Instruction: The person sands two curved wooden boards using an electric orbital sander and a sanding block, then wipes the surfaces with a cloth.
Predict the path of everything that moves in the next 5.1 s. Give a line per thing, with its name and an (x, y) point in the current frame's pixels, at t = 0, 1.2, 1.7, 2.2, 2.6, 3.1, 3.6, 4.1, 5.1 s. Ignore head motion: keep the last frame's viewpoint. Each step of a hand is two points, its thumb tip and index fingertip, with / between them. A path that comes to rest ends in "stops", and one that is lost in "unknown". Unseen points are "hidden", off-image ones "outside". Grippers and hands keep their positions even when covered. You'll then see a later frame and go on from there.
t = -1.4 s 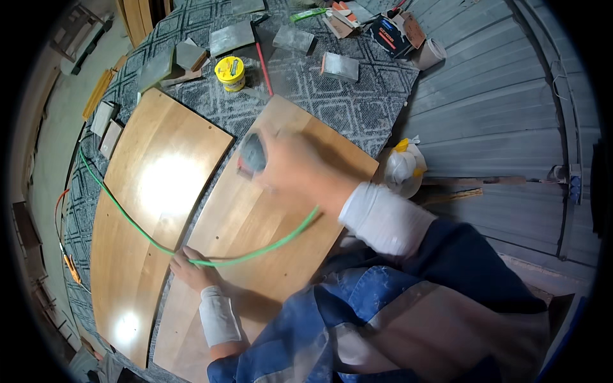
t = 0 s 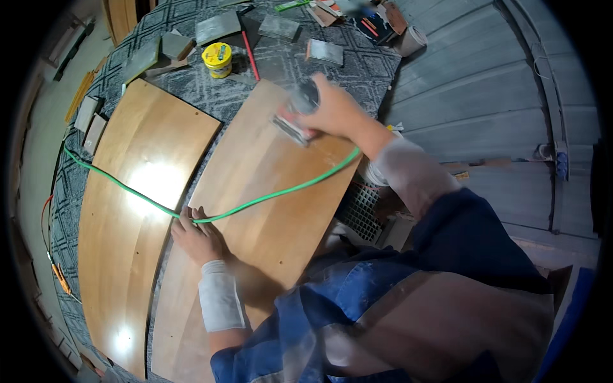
red and black orbital sander: (301, 110) (285, 170) (309, 174) (331, 176) (352, 152) (362, 148) (262, 282) (226, 249) (265, 291)
green sander hose: (199, 221) (211, 286) (223, 255) (218, 252) (223, 255) (209, 282) (195, 306) (202, 305) (188, 325)
left hand: (197, 212)/(186, 208) (216, 279)/(229, 288) (229, 254)/(217, 233) (228, 253)/(215, 232) (229, 252)/(216, 232) (215, 280)/(207, 263) (200, 305)/(189, 288) (206, 302)/(188, 287) (190, 321)/(182, 306)
right hand: (296, 120)/(314, 83) (283, 180)/(299, 139) (309, 192)/(322, 149) (329, 187)/(344, 151) (345, 161)/(367, 135) (360, 151)/(385, 131) (264, 299)/(261, 269) (235, 265)/(232, 234) (258, 302)/(274, 272)

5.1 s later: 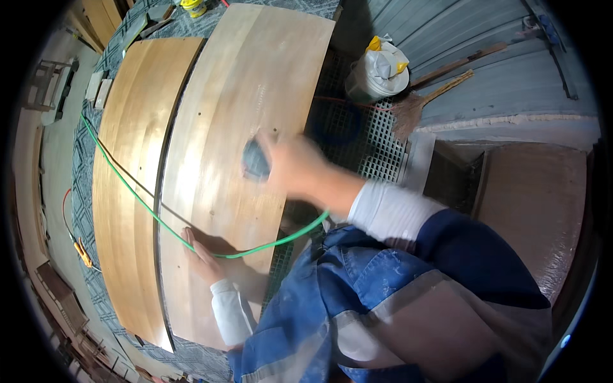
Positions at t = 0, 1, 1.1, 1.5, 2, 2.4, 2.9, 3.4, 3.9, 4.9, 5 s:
red and black orbital sander: (256, 160) (290, 109) (310, 77) (252, 246) (205, 199) (182, 243) (187, 137) (172, 190) (157, 218) (198, 115) (196, 112)
green sander hose: (194, 250) (198, 275) (198, 270) (195, 288) (188, 312) (193, 314) (197, 266) (171, 229) (142, 262) (127, 183) (127, 183)
glossy curved wooden board: (131, 177) (131, 177) (131, 177) (131, 177) (131, 177) (131, 177) (131, 177) (131, 177) (131, 177) (131, 177) (158, 173)
left hand: (194, 242)/(188, 230) (200, 265)/(212, 267) (201, 258)/(219, 262) (191, 273)/(214, 278) (185, 294)/(210, 299) (192, 301)/(213, 301) (202, 255)/(225, 261) (181, 213)/(175, 203) (144, 244)/(154, 234) (168, 83)/(156, 72) (196, 51)/(185, 40)
right hand: (250, 175)/(262, 137) (294, 107)/(311, 72) (305, 73)/(328, 51) (267, 263)/(256, 227) (203, 205)/(207, 163) (191, 245)/(183, 212) (194, 144)/(194, 106) (193, 207)/(180, 171) (184, 227)/(169, 191) (220, 143)/(218, 101) (220, 145)/(210, 106)

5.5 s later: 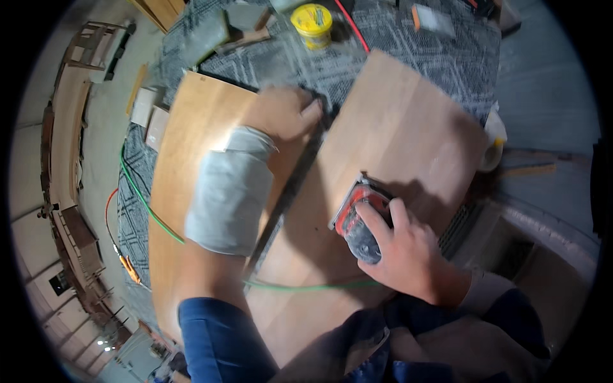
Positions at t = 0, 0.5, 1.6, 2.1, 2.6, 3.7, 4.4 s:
red and black orbital sander: (362, 221) (380, 207) (370, 226) (370, 226) (370, 226) (358, 223) (327, 250)
green sander hose: (179, 238) (179, 238) (179, 238) (179, 238) (179, 238) (179, 238) (202, 278)
glossy curved wooden board: (196, 187) (123, 261) (192, 210) (196, 205) (198, 210) (195, 220) (194, 267)
left hand: (319, 110)/(303, 111) (195, 84)/(196, 54) (367, 160)/(347, 170) (353, 139)/(334, 151) (309, 98)/(298, 116) (298, 109)/(294, 115) (226, 246)/(222, 246)
right hand: (364, 257)/(361, 208) (375, 258)/(357, 214) (213, 143)/(212, 138) (217, 116)/(223, 111) (431, 145)/(424, 123) (363, 256)/(352, 210) (345, 234)/(336, 191)

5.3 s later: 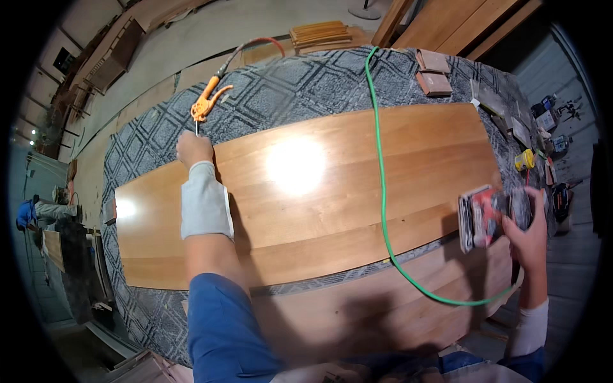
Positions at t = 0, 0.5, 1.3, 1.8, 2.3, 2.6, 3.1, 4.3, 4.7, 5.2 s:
red and black orbital sander: (493, 215) (436, 141) (434, 104) (441, 102) (441, 124) (485, 120) (479, 139) (491, 179) (469, 185) (465, 195)
green sander hose: (387, 239) (387, 239) (387, 239) (387, 239) (468, 138) (467, 164) (318, 238) (387, 239) (401, 259) (404, 271)
glossy curved wooden board: (302, 196) (329, 190) (350, 186) (352, 178) (337, 178) stops
left hand: (197, 135)/(192, 137) (202, 119)/(192, 125) (374, 205)/(387, 175) (373, 190)/(369, 165) (406, 156)/(410, 135) (406, 171)/(407, 167) (295, 235)/(291, 233) (361, 225)/(349, 229) (376, 249)/(366, 255) (373, 260)/(368, 260)
right hand: (507, 219)/(521, 191) (433, 142)/(456, 126) (426, 101)/(440, 86) (436, 98)/(449, 83) (440, 121)/(453, 102) (477, 115)/(489, 110) (469, 140)/(482, 127) (482, 179)/(495, 165) (456, 204)/(472, 172) (451, 206)/(468, 180)

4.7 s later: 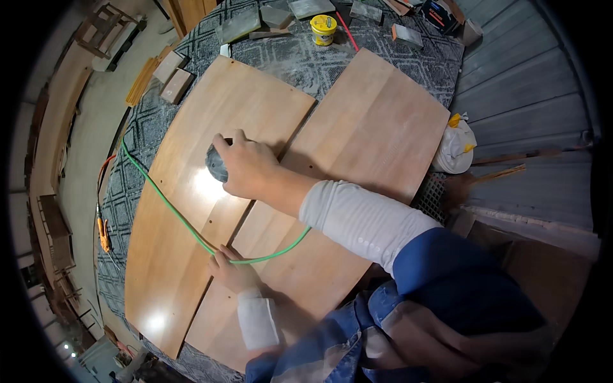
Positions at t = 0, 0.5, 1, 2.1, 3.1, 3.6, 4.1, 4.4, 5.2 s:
red and black orbital sander: (219, 161) (226, 169) (231, 130) (153, 164) (212, 72) (144, 196) (135, 214) (120, 285) (120, 250)
green sander hose: (218, 257) (221, 264) (174, 272) (161, 261) (155, 236) (154, 248) (147, 312) (152, 312) (160, 299)
left hand: (225, 248)/(227, 255) (225, 259)/(225, 259) (175, 273)/(172, 271) (155, 250)/(153, 251) (155, 238)/(152, 237) (143, 238)/(146, 239) (142, 307)/(142, 307) (143, 304)/(145, 302) (154, 291)/(157, 290)
right hand: (233, 178)/(228, 137) (232, 183)/(230, 147) (218, 135)/(234, 105) (150, 171)/(150, 132) (193, 77)/(211, 40) (134, 193)/(131, 164) (128, 224)/(127, 195) (127, 287)/(118, 269) (126, 253)/(119, 230)

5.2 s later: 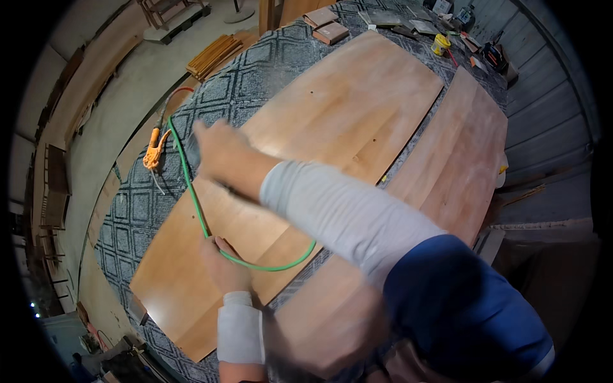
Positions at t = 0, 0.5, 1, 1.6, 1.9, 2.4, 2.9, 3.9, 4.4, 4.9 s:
red and black orbital sander: (199, 153) (281, 121) (376, 86) (397, 107) (335, 168) (393, 135) (201, 246) (183, 238) (319, 149) (491, 37)
green sander hose: (222, 253) (228, 246) (228, 235) (228, 233) (227, 240) (247, 339) (163, 365) outside (281, 352) (348, 178)
left hand: (220, 237)/(220, 239) (228, 234)/(224, 236) (226, 235)/(220, 235) (225, 234)/(217, 231) (227, 224)/(219, 224) (239, 325)/(237, 316) (152, 362)/(144, 339) outside/(165, 382) (293, 359)/(293, 338) (340, 226)/(337, 229)
right hand: (209, 160)/(213, 125) (280, 123)/(289, 88) (351, 88)/(364, 75) (383, 102)/(398, 91) (339, 182)/(351, 146) (381, 131)/(403, 105) (205, 258)/(204, 215) (181, 245)/(182, 216) (318, 138)/(344, 112) (465, 88)/(494, 8)

